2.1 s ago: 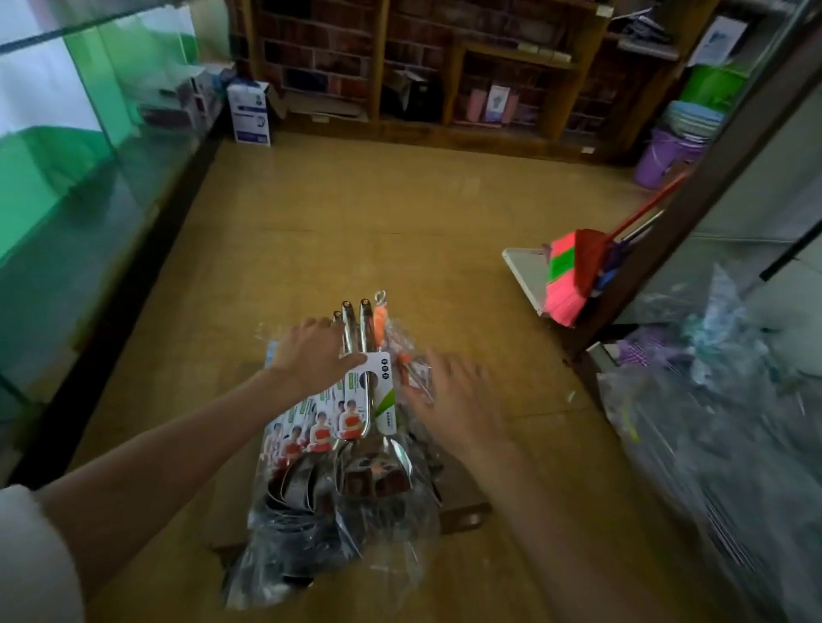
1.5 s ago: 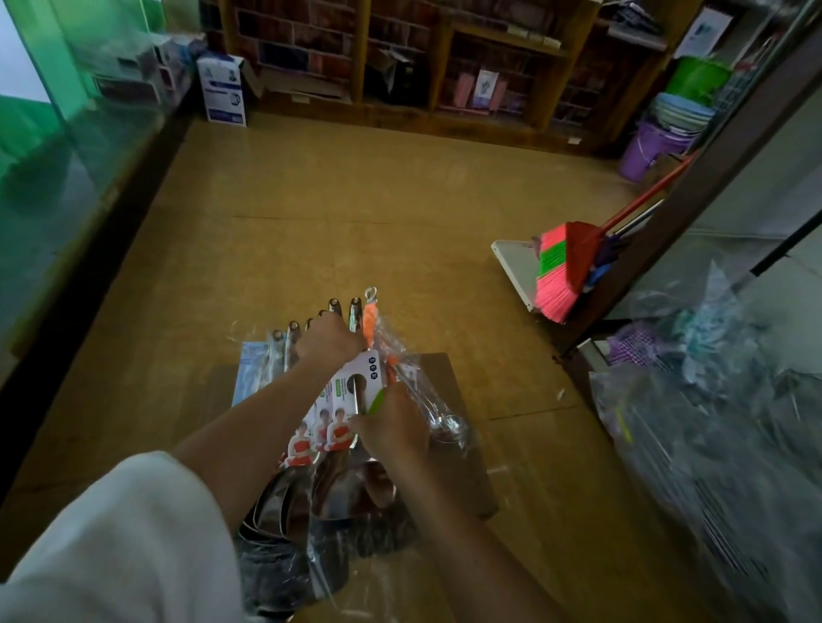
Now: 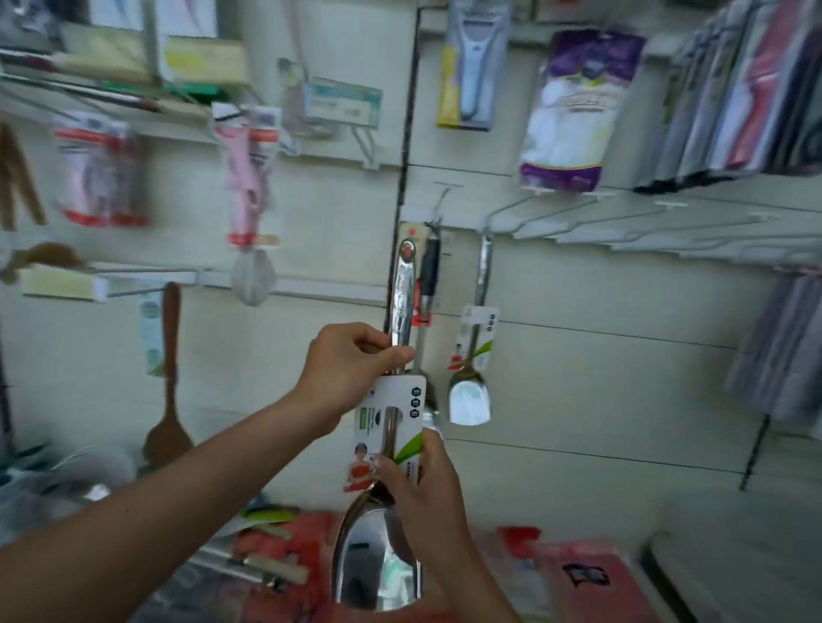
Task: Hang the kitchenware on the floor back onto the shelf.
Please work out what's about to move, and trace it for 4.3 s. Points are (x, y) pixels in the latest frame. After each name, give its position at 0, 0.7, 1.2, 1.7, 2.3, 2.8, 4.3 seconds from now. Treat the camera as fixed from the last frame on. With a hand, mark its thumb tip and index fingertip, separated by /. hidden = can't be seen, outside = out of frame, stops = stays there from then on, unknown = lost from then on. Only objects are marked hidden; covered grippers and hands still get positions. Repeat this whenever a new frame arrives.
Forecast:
steel spatula with white label card: (389, 426) (498, 371) (499, 373) (489, 369) (476, 340) (478, 324) (478, 324)
left hand: (411, 349)/(396, 354) (530, 302)/(511, 304) (526, 306)/(509, 309) (512, 301)/(499, 305) (497, 293)/(488, 299) (484, 359)/(474, 319) unknown
right hand: (376, 459)/(389, 450) (489, 391)/(508, 397) (488, 396)/(508, 401) (482, 385)/(498, 388) (472, 358)/(481, 350) (486, 370)/(512, 344) unknown

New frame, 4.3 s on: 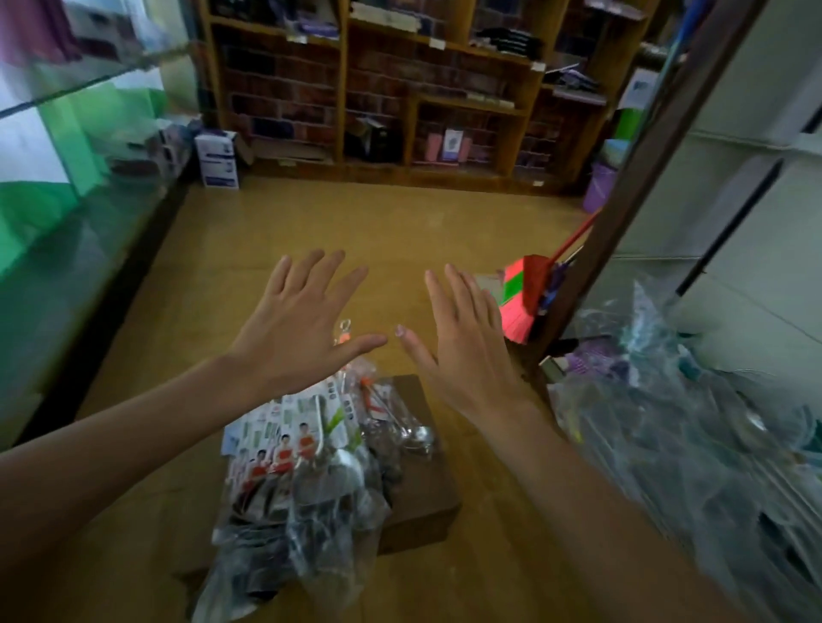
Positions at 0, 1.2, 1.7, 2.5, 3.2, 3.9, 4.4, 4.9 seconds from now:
steel spatula in clear plastic sleeve: (326, 430) (314, 421) (315, 405) (634, 321) hidden hidden hidden hidden
left hand: (384, 333)/(359, 268) (332, 352)/(304, 386) (325, 353)/(315, 363) (665, 225)/(639, 223) unknown
right hand: (403, 323)/(432, 272) (311, 423)/(340, 401) (309, 417)/(338, 395) (581, 324)/(601, 301) outside unknown

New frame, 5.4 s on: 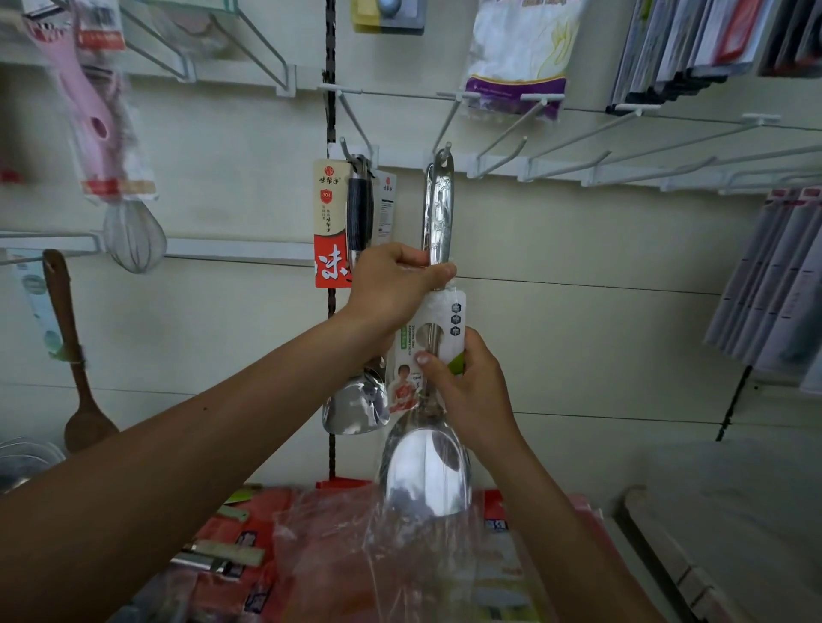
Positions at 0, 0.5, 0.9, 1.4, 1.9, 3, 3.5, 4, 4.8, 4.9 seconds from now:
steel spatula in clear plastic sleeve: (430, 339) (430, 317) (424, 305) (420, 298) (408, 285) stops
left hand: (452, 265)/(432, 262) (447, 255)/(429, 254) (440, 251)/(426, 249) (438, 249)/(423, 244) (370, 259)/(354, 230) unknown
right hand: (421, 351)/(430, 335) (423, 324)/(430, 314) (419, 313)/(426, 303) (416, 310)/(429, 296) (375, 296)/(414, 263) unknown

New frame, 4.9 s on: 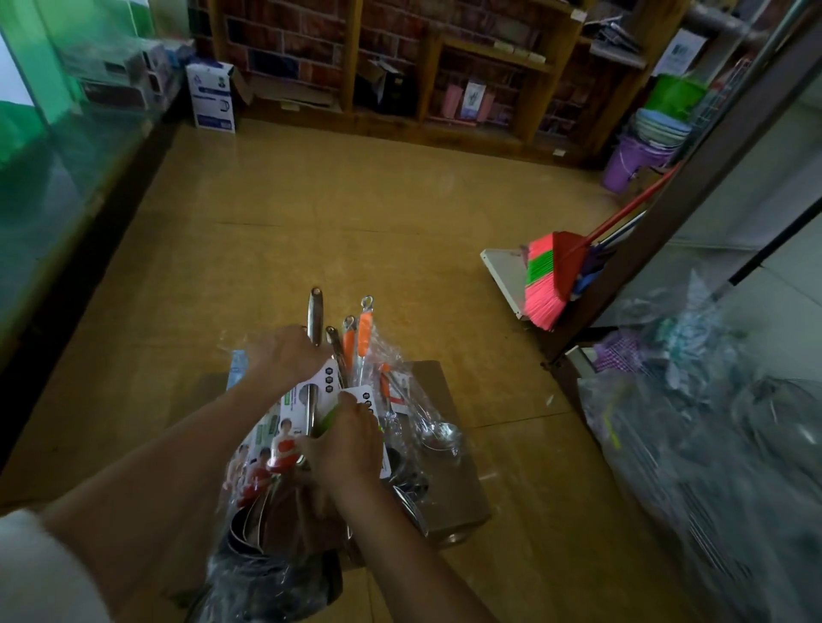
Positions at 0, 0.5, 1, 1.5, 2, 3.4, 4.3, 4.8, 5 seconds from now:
steel spatula with white label card: (311, 405) (387, 332) outside hidden hidden hidden hidden hidden hidden
left hand: (335, 337)/(304, 363) (408, 254)/(389, 283) outside unknown
right hand: (293, 434)/(339, 396) (377, 361)/(436, 304) outside unknown

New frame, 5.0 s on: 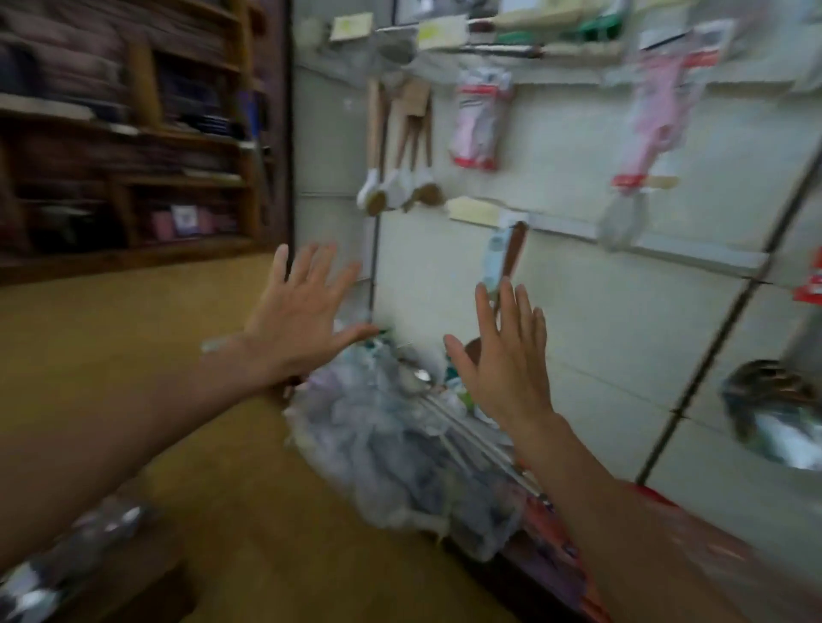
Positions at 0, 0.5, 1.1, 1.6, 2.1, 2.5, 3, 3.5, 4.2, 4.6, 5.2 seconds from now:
steel spatula with white label card: hidden outside outside outside outside (2, 494) (239, 352) (498, 332) outside outside outside
left hand: (375, 324)/(348, 269) (6, 392)/outside outside outside outside outside (235, 287)/(226, 300) (523, 261)/(512, 260) outside outside outside
right hand: (450, 335)/(481, 289) (95, 390)/(138, 336) outside outside outside outside/(10, 438) (223, 351)/(259, 307) (495, 339)/(539, 294) outside outside outside

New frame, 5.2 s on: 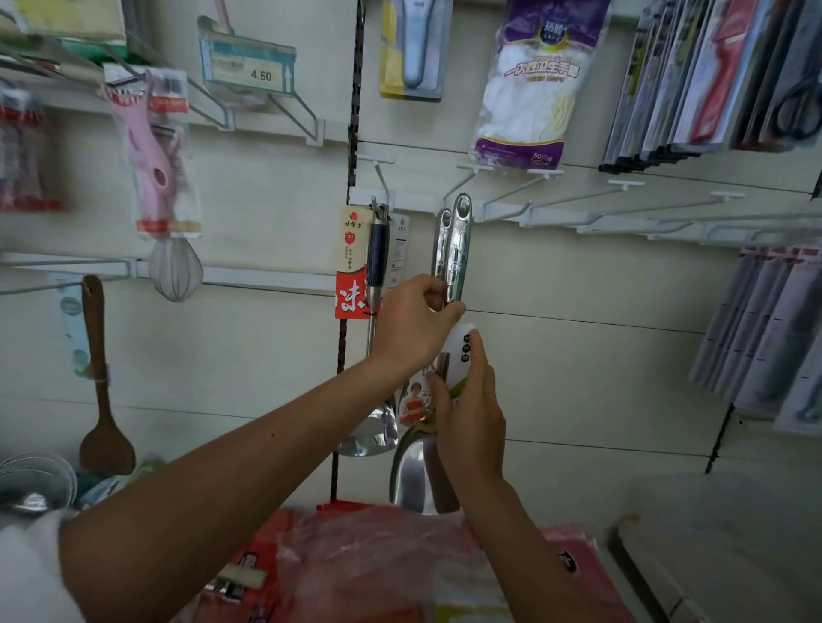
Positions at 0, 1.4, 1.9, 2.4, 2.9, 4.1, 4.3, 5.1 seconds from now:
steel spatula with white label card: (443, 362) (432, 331) hidden hidden hidden hidden hidden hidden
left hand: (461, 298)/(445, 286) (337, 344)/(313, 288) outside unknown
right hand: (431, 369)/(475, 332) (344, 355)/(381, 312) outside unknown

